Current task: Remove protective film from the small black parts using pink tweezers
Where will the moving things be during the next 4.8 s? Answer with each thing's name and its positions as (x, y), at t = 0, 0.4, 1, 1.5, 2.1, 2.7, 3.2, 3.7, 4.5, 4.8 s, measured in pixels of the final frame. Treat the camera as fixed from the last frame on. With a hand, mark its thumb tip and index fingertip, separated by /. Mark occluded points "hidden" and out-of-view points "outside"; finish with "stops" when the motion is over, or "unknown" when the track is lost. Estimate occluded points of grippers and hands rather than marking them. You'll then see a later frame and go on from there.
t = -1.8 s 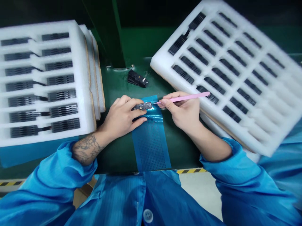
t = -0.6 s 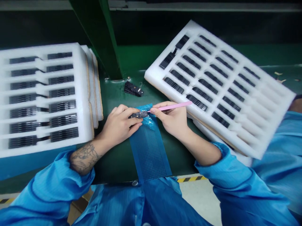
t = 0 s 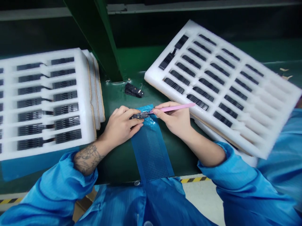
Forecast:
pink tweezers: (173, 108) (153, 119) (170, 120) (169, 118) (168, 116) (167, 117) (166, 117) (172, 113) (169, 111) (168, 112)
blue film sheet: (151, 144) (151, 144) (151, 144) (147, 142) (145, 143) (142, 144) stops
small black part: (140, 116) (137, 115) (153, 108) stops
left hand: (141, 124)/(142, 122) (140, 124)/(142, 121) (144, 134)/(144, 121) (143, 128)/(142, 123) (143, 127)/(143, 123) (142, 125)/(142, 123) stops
right hand: (152, 111)/(155, 110) (146, 119)/(143, 118) (159, 120)/(153, 114) (152, 123)/(151, 119) (152, 121)/(152, 118) (150, 123)/(149, 120) (150, 123)/(149, 120) (154, 115)/(154, 114) (152, 112)/(153, 112) (152, 112)/(152, 112)

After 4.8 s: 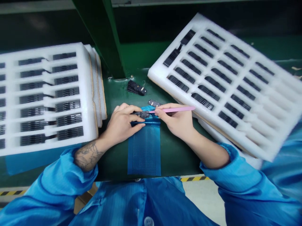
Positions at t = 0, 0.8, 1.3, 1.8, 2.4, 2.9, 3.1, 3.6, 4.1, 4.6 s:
pink tweezers: (172, 110) (168, 115) (167, 110) (176, 119) (171, 117) (175, 112) (175, 110) (172, 110) stops
small black part: (141, 115) (157, 104) (158, 101) (156, 104) stops
right hand: (155, 110)/(155, 110) (162, 113)/(158, 115) (164, 106)/(161, 108) (159, 121)/(153, 117) (152, 123)/(151, 119) (155, 114)/(155, 113) (156, 110)/(157, 111) (154, 110)/(154, 111) stops

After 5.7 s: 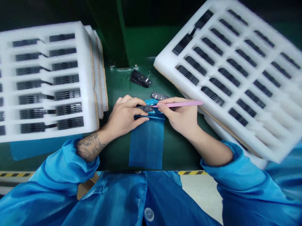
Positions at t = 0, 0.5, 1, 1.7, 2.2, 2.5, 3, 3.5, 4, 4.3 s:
pink tweezers: (177, 104) (178, 104) (177, 103) (177, 102) (191, 104) (160, 114) (175, 106) (175, 112) (171, 112) (172, 112)
small black part: (144, 109) (145, 109) (145, 108) (146, 108) (147, 109) (145, 109) (160, 97) (163, 97) stops
right hand: (157, 104)/(158, 104) (158, 104)/(158, 104) (157, 102)/(158, 104) (158, 102)/(159, 103) (173, 99)/(168, 98) (153, 113)/(150, 113) (168, 106)/(163, 100) (158, 118)/(156, 112) (155, 116)/(154, 113) (154, 115)/(155, 114)

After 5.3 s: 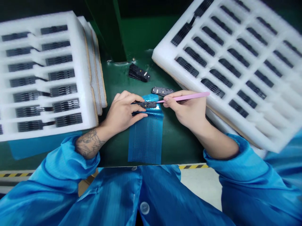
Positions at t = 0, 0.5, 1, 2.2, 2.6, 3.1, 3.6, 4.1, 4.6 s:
pink tweezers: (184, 97) (186, 98) (160, 109) (173, 106) (170, 107) (170, 107) (182, 100) (185, 100) (187, 104)
small black part: (146, 104) (146, 105) (144, 105) (162, 91) stops
right hand: (164, 97)/(164, 100) (165, 96)/(166, 99) (153, 110)/(150, 108) (157, 112)/(154, 105) (155, 113)/(153, 108) (155, 112)/(153, 108) (165, 102)/(164, 101) (168, 102)/(166, 102) (169, 102)/(169, 103)

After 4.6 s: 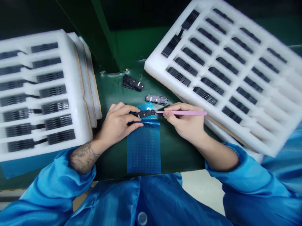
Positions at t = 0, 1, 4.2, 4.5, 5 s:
pink tweezers: (181, 113) (180, 112) (158, 119) (157, 122) (155, 128)
blue film sheet: (144, 141) (144, 141) (130, 162) stops
left hand: (142, 124)/(140, 121) (142, 123)/(141, 121) (132, 160)/(135, 146) (136, 161)/(136, 146) unknown
right hand: (164, 111)/(164, 112) (164, 111)/(163, 111) (148, 117)/(148, 118) unknown

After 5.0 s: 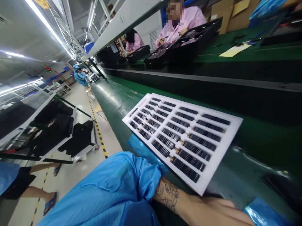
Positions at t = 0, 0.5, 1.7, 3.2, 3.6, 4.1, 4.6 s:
small black part: outside outside (148, 120) (145, 101) stops

